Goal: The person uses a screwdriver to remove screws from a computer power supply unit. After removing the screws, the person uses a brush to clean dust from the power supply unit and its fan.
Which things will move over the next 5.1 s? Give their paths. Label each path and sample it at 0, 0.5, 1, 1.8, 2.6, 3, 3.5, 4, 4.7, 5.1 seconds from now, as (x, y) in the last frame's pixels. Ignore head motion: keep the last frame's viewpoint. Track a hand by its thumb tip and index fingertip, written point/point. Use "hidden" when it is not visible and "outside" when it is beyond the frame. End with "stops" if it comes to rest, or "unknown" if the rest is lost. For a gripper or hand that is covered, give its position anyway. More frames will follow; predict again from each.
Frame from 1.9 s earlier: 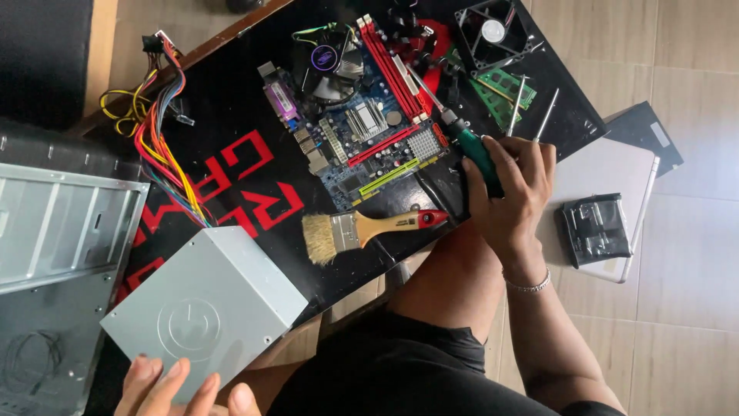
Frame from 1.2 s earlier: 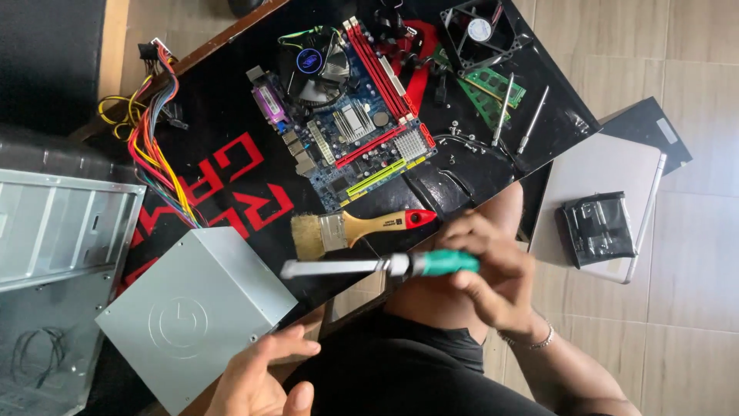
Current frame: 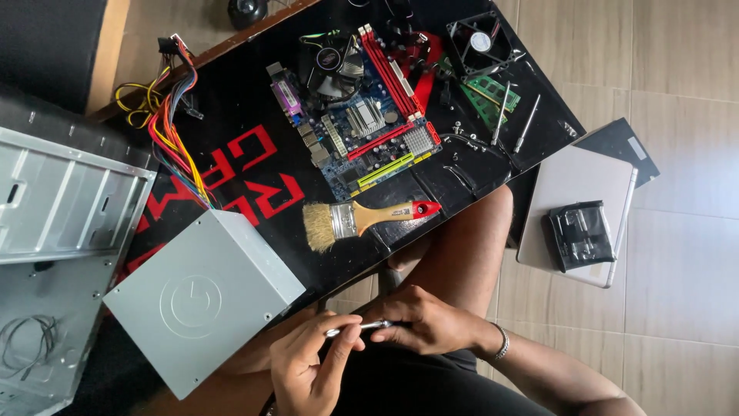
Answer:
green-handled screwdriver: (395, 325) (400, 318) (563, 153) (544, 160) (513, 129) (412, 304) (384, 295) (389, 307) (411, 320) (424, 288)
flat-tip metal screwdriver bit: (351, 329) (360, 323) (553, 112) (525, 117) stops
cross-tip metal screwdriver bit: (501, 113) (501, 113) (501, 113) (501, 113) (498, 102) (349, 298) (334, 310) (347, 311) (371, 318) (380, 275)
left hand: (353, 325)/(359, 320) (364, 324)/(371, 310) (378, 334)/(381, 310) (376, 331)/(379, 308) (373, 340)/(373, 315) (362, 312)/(373, 296) (329, 311)/(347, 303) (338, 314)/(354, 306) (375, 319)/(387, 312) (377, 295)/(381, 285)
right hand: (375, 343)/(358, 331) (380, 332)/(367, 321) (543, 143)/(548, 156) (526, 143)/(529, 143) (499, 127)/(522, 149) (379, 318)/(380, 312) (386, 308)/(364, 284) (378, 321)/(362, 289) (398, 338)/(377, 327) (409, 304)/(388, 269)

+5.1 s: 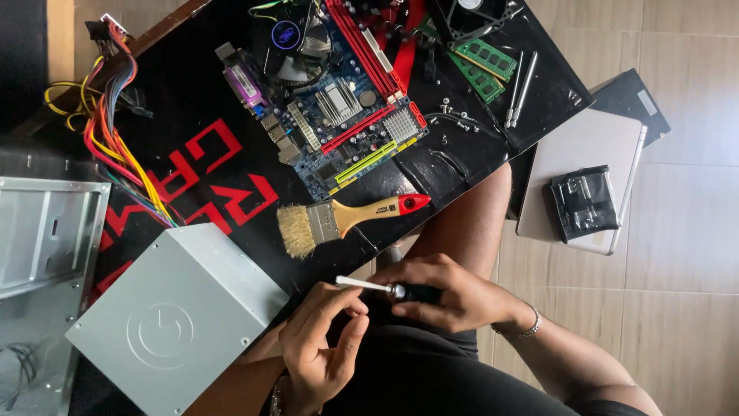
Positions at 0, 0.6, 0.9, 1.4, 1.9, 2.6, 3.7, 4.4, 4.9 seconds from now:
green-handled screwdriver: (413, 294) (481, 98) (468, 94) (462, 90) (478, 90) (307, 344) hidden (432, 377) (458, 348)
cross-tip metal screwdriver bit: (364, 284) (454, 41) (439, 41) (433, 39) (451, 32) (258, 292) hidden (314, 389) (334, 365)
small silver screw: hidden hidden hidden hidden hidden (276, 385) outside outside outside
left hand: (360, 313)/(365, 298) (369, 260)/(364, 243) (372, 258)/(365, 242) (372, 265)/(365, 247) (367, 274)/(362, 257) (264, 413)/(244, 408) outside outside outside
right hand: (398, 313)/(373, 275) (448, 123)/(450, 117) (441, 118)/(446, 121) (441, 115)/(441, 119) (446, 118)/(447, 114) (303, 385)/(296, 370) unknown

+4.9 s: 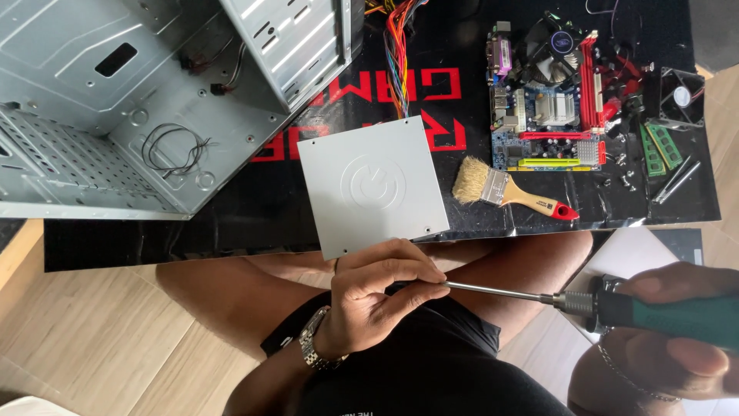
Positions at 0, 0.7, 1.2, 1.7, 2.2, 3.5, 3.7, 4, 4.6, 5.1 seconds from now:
green-handled screwdriver: (652, 313) (652, 301) (654, 304) (643, 277) (618, 267) (585, 279) (609, 281) (668, 326) (624, 301) (598, 290)
cross-tip metal screwdriver bit: (497, 291) (498, 284) (498, 281) (493, 252) (476, 246) (464, 245) (480, 253) (513, 275) (483, 255) (470, 247)
small silver screw: (443, 283) (444, 275) (440, 271) (448, 245) (442, 241) (434, 239) (448, 248) (476, 263) (452, 246) (439, 238)
left hand: (448, 292)/(442, 276) (447, 284)/(441, 270) (447, 276)/(438, 260) (424, 237)/(422, 236) (418, 223)/(420, 227) (408, 223)/(413, 227) (410, 225)/(414, 231) (412, 226)/(414, 232) stops
right hand: (715, 346)/(645, 308) (680, 315)/(628, 280) (687, 333)/(637, 276) (628, 296)/(594, 247) (600, 290)/(563, 246) (651, 244)/(585, 219) (638, 290)/(619, 236) (693, 298)/(668, 291) (700, 312)/(635, 264) (674, 306)/(611, 266)

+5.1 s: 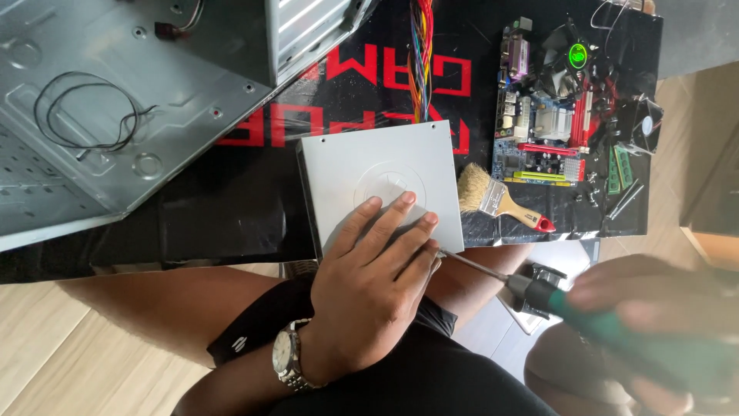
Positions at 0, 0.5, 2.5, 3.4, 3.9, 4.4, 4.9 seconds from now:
green-handled screwdriver: (612, 327) (617, 311) (622, 295) (616, 272) (614, 269) (613, 281) (684, 249)
cross-tip metal screwdriver bit: (475, 265) (476, 262) (476, 261) (479, 257) (480, 261) (476, 262) (548, 234)
left hand: (435, 244)/(434, 248) (437, 244)/(436, 247) (438, 248)/(434, 248) (445, 253)/(437, 252) stops
right hand: (689, 353)/(627, 305) (680, 297)/(684, 316) (661, 293)/(630, 263) (586, 288)/(606, 230) (567, 275)/(714, 226) (598, 307)/(635, 243) (711, 245)/(674, 247)

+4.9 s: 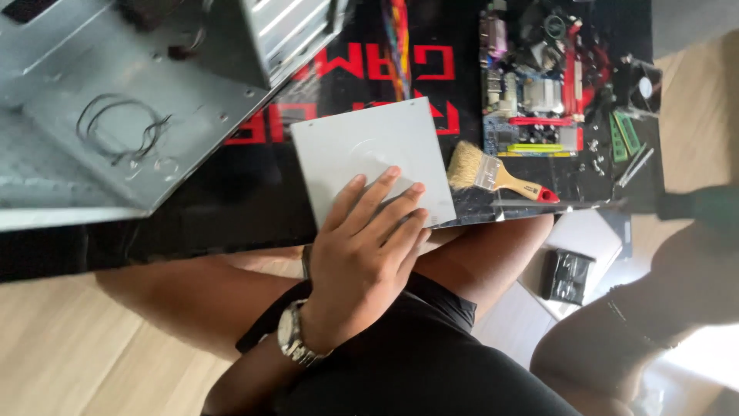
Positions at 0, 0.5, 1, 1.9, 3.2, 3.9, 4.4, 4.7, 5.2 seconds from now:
green-handled screwdriver: (687, 205) outside outside outside (710, 225) (697, 251) (672, 250) (658, 256) (661, 260)
cross-tip metal screwdriver bit: (548, 207) (654, 201) (671, 169) (662, 173) (616, 201) (560, 248) (519, 247) (507, 249) (500, 250)
small silver screw: hidden hidden hidden (642, 162) hidden (543, 246) (483, 247) (468, 246) (462, 248)
left hand: (426, 221)/(423, 219) (467, 222)/(454, 212) (455, 197)/(444, 210) (453, 193)/(443, 205) (597, 214)/(600, 191) (561, 252)/(566, 241) (496, 256)/(501, 238) (476, 250)/(484, 236) (463, 253)/(470, 240)
right hand: (714, 196)/(678, 204) outside outside outside outside outside outside/(711, 227) (732, 285)/(714, 231) (699, 290)/(644, 227)

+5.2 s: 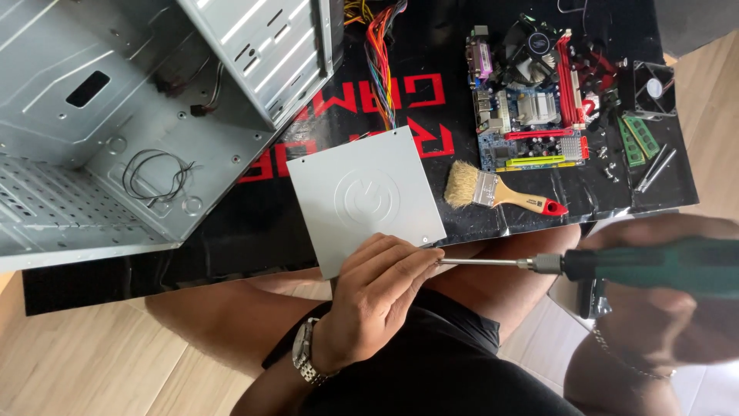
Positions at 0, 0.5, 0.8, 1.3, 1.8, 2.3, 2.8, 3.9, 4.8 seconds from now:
green-handled screwdriver: (641, 265) (651, 238) (662, 227) (615, 115) (528, 68) (507, 62) (440, 38) (431, 29) (448, 1)
cross-tip metal screwdriver bit: (483, 262) (489, 249) (497, 240) (465, 159) (412, 124) (401, 113) (386, 99) (376, 96) (385, 98)
small silver screw: (439, 261) (443, 255) (444, 246) (428, 170) (381, 138) (375, 124) (373, 112) (364, 106) (370, 117)
left hand: (439, 266)/(441, 253) (444, 266)/(443, 242) (415, 227)/(387, 177) (410, 210)/(381, 143) (407, 210)/(377, 140) (407, 210)/(376, 135) stops
right hand: (676, 294)/(625, 232) (664, 246)/(660, 223) (674, 236)/(658, 219) (614, 125)/(719, 60) (526, 80)/outside (505, 80)/outside (402, 73)/outside (428, 54)/outside (421, 18)/outside

